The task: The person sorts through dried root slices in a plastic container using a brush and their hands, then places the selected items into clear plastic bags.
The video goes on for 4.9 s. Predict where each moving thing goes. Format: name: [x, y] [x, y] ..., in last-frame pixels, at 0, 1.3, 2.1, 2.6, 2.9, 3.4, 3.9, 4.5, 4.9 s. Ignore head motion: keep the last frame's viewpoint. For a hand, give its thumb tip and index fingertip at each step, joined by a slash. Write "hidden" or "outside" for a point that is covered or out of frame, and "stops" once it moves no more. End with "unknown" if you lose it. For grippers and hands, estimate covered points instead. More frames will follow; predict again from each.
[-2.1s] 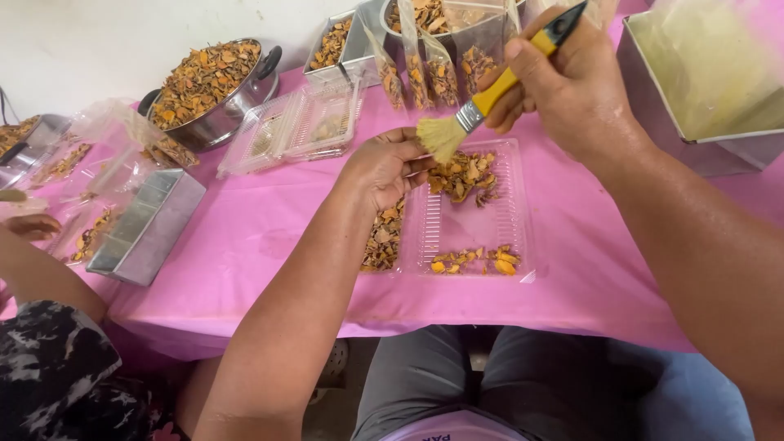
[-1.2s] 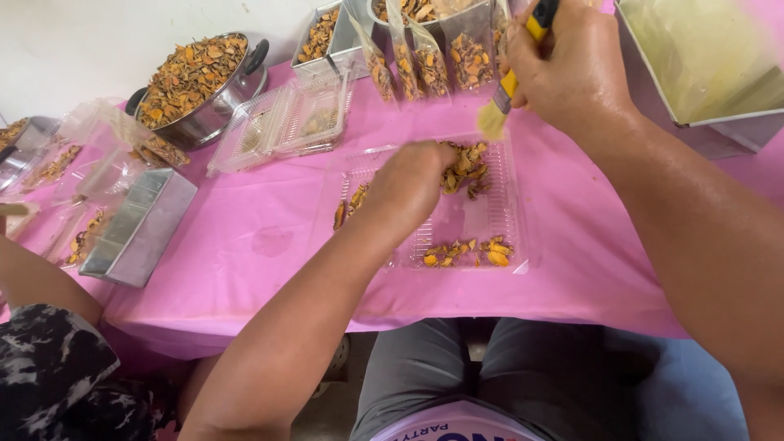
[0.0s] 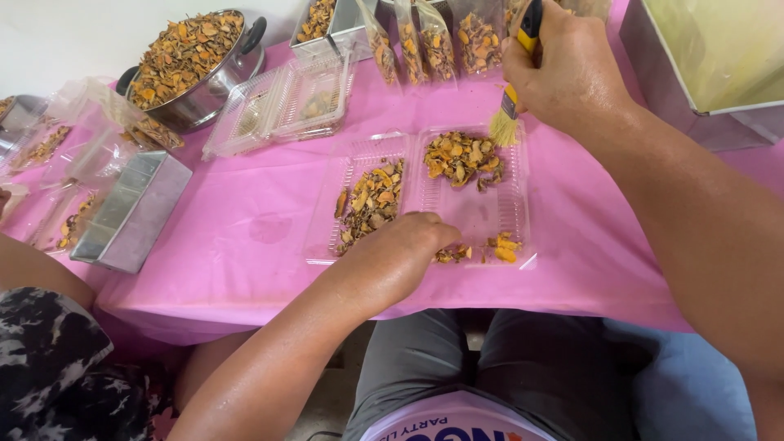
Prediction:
yellow-handled paintbrush: [516, 74] [512, 76] [511, 76] [510, 78] [510, 79] [510, 78] [509, 78] [525, 57] [502, 82]
pinch of dried root slices: hidden hidden hidden hidden hidden hidden hidden [477, 220] [434, 180]
left hand: [407, 254]/[462, 242] [494, 252]/[503, 261] [513, 247]/[554, 244] [514, 252]/[535, 251] [476, 248]/[517, 246] [476, 256]/[492, 265] [484, 252]/[482, 265] [479, 226]/[494, 214] [438, 179]/[445, 162]
right hand: [519, 43]/[538, 58] [514, 49]/[533, 62] [511, 52]/[533, 65] [512, 55]/[532, 69] [511, 53]/[536, 66] [514, 54]/[534, 63] [515, 57]/[536, 67] outside/[525, 18] [510, 24]/[517, 33]

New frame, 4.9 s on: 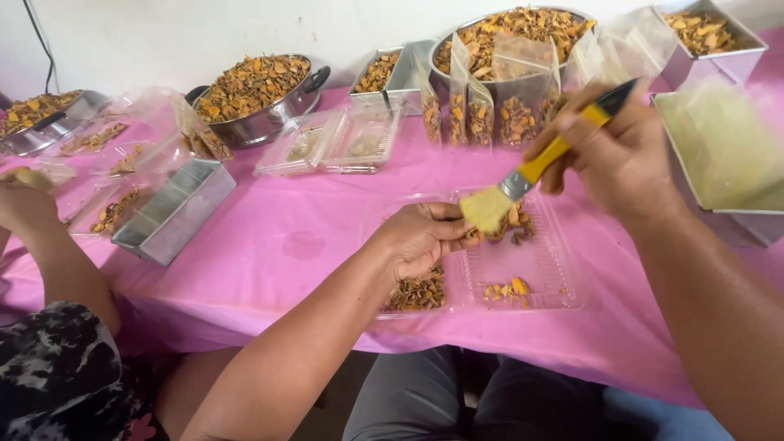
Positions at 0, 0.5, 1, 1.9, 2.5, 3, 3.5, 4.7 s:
yellow-handled paintbrush: [546, 158] [541, 181] [530, 156] [547, 154] [587, 127] [578, 134] [569, 142] [562, 144]
pinch of dried root slices: [467, 229] [460, 224] [467, 232] [457, 204] [502, 191] hidden hidden hidden
left hand: [471, 228]/[478, 215] [458, 225]/[461, 213] [462, 229]/[464, 218] [455, 207]/[458, 193] [501, 197]/[488, 198] [504, 244]/[533, 236] [490, 288]/[519, 306] [487, 306]/[482, 313]
right hand: [560, 116]/[564, 124] [544, 139]/[545, 148] [547, 123]/[551, 127] [557, 118]/[557, 122] [600, 85]/[602, 104] [593, 95]/[592, 106] [584, 101]/[576, 124] [575, 107]/[567, 124]

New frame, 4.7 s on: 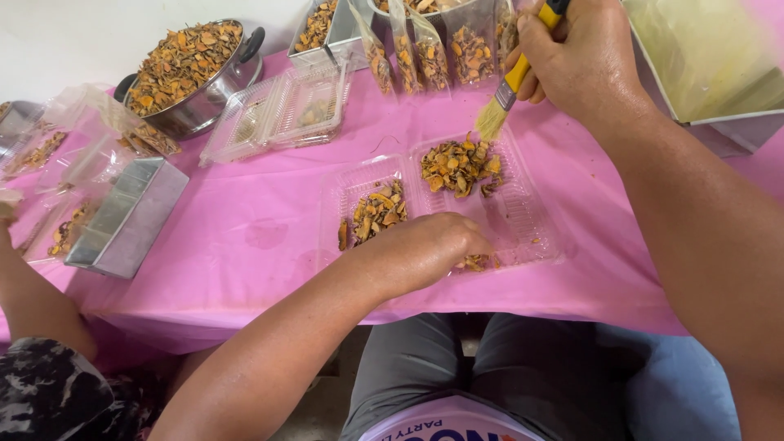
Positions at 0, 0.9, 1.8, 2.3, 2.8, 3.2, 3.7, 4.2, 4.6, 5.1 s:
yellow-handled paintbrush: [519, 70] [519, 70] [525, 67] [478, 88] [504, 72] [538, 43] [535, 47] [526, 58] stops
pinch of dried root slices: hidden hidden [498, 260] [424, 162] [412, 139] [451, 140] [451, 150] hidden hidden hidden
left hand: [461, 265]/[456, 274] [469, 267]/[497, 272] [479, 257]/[495, 264] [418, 158]/[419, 147] [406, 138]/[408, 126] [450, 150]/[455, 135] [447, 154]/[452, 157] [439, 273]/[434, 269] [438, 278]/[444, 285] [435, 265]/[448, 277]
right hand: [529, 21]/[522, 43] [528, 24]/[520, 40] [537, 12]/[531, 21] [492, 37]/[493, 53] [512, 14]/[516, 31] outside outside/[549, 22] [538, 11]/[533, 34] [526, 7]/[526, 40] [529, 11]/[519, 53]

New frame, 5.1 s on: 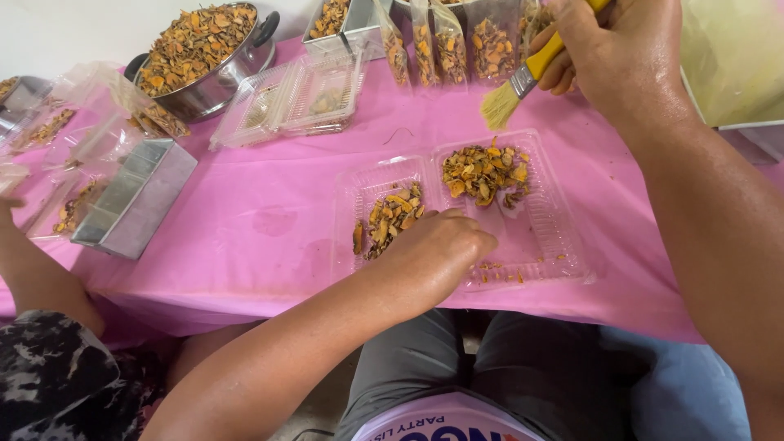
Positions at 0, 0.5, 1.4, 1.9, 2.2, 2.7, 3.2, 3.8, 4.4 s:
yellow-handled paintbrush: [548, 53] [547, 50] [548, 51] [536, 58] [566, 32] [581, 26] [579, 27] [581, 25] [616, 3]
clear clamshell container of root slices: [442, 209] [442, 209] [442, 209] [442, 209] [442, 209] [442, 209] [441, 217] [433, 215] [477, 223]
left hand: [445, 257]/[458, 269] [430, 279]/[445, 287] [481, 255]/[480, 271] [445, 127]/[453, 125] [477, 135]/[473, 137] [436, 144]/[450, 145] [412, 170]/[443, 169] [375, 170]/[374, 150] [390, 247]/[399, 243]
right hand: [558, 1]/[545, 44] [569, 5]/[546, 41] [569, 5]/[553, 39] [548, 4]/[551, 15] outside outside/[573, 24] outside/[604, 6] outside outside

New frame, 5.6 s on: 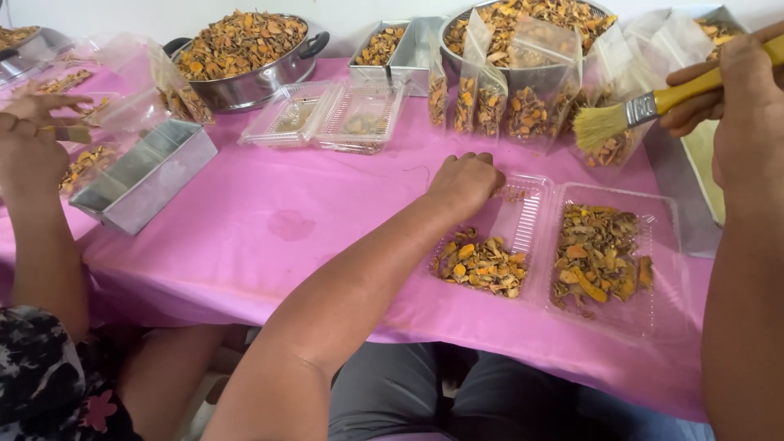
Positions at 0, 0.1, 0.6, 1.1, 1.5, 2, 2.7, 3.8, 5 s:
yellow-handled paintbrush: [686, 92] [686, 91] [639, 99] [639, 119] [643, 125] [389, 202] [419, 190] [445, 181] [441, 206]
left hand: [497, 202]/[488, 205] [496, 203]/[488, 207] [513, 155]/[515, 150] [497, 240]/[494, 246] [441, 270]/[447, 250] [425, 291]/[419, 276] [418, 279]/[416, 272] [397, 282]/[397, 275] [391, 257]/[403, 241]
right hand: [736, 41]/[695, 63] [737, 39]/[719, 46] [659, 59]/[666, 67] [647, 73]/[644, 86] [696, 77]/[682, 102] [484, 221]/[476, 209] [503, 210]/[501, 215] [554, 211]/[556, 204] [638, 236]/[645, 216]

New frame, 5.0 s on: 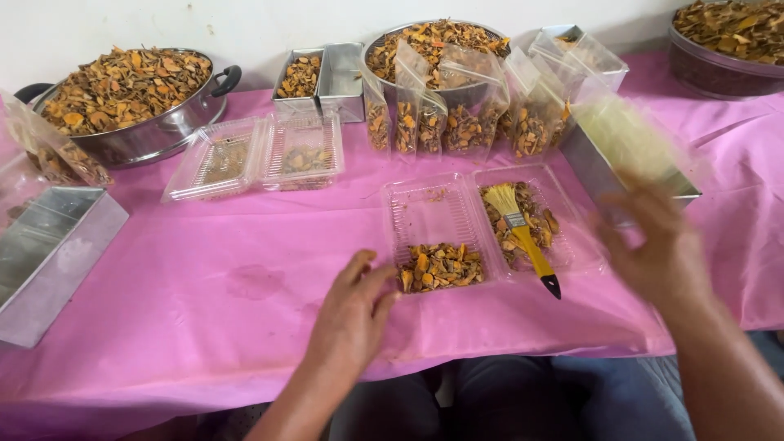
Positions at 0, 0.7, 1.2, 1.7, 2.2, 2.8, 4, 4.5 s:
empty clear zip bag: hidden [698, 80] [405, 144] [397, 166] [675, 78] [608, 69] stops
empty clear zip bag: hidden hidden hidden hidden hidden [667, 104] [527, 91] [401, 168]
left hand: [394, 289]/[401, 270] [368, 156]/[375, 163] [343, 144]/[383, 131] [317, 161]/[378, 104] [373, 184]/[365, 138] [371, 181]/[373, 151] [404, 178]/[393, 128] [389, 188]/[401, 136]
right hand: [599, 220]/[601, 202] [736, 123]/[741, 123] [450, 153]/[452, 152] [440, 172]/[440, 173] [744, 85]/[734, 94] [725, 120]/[716, 128] [586, 122]/[581, 113] [450, 180]/[438, 175]

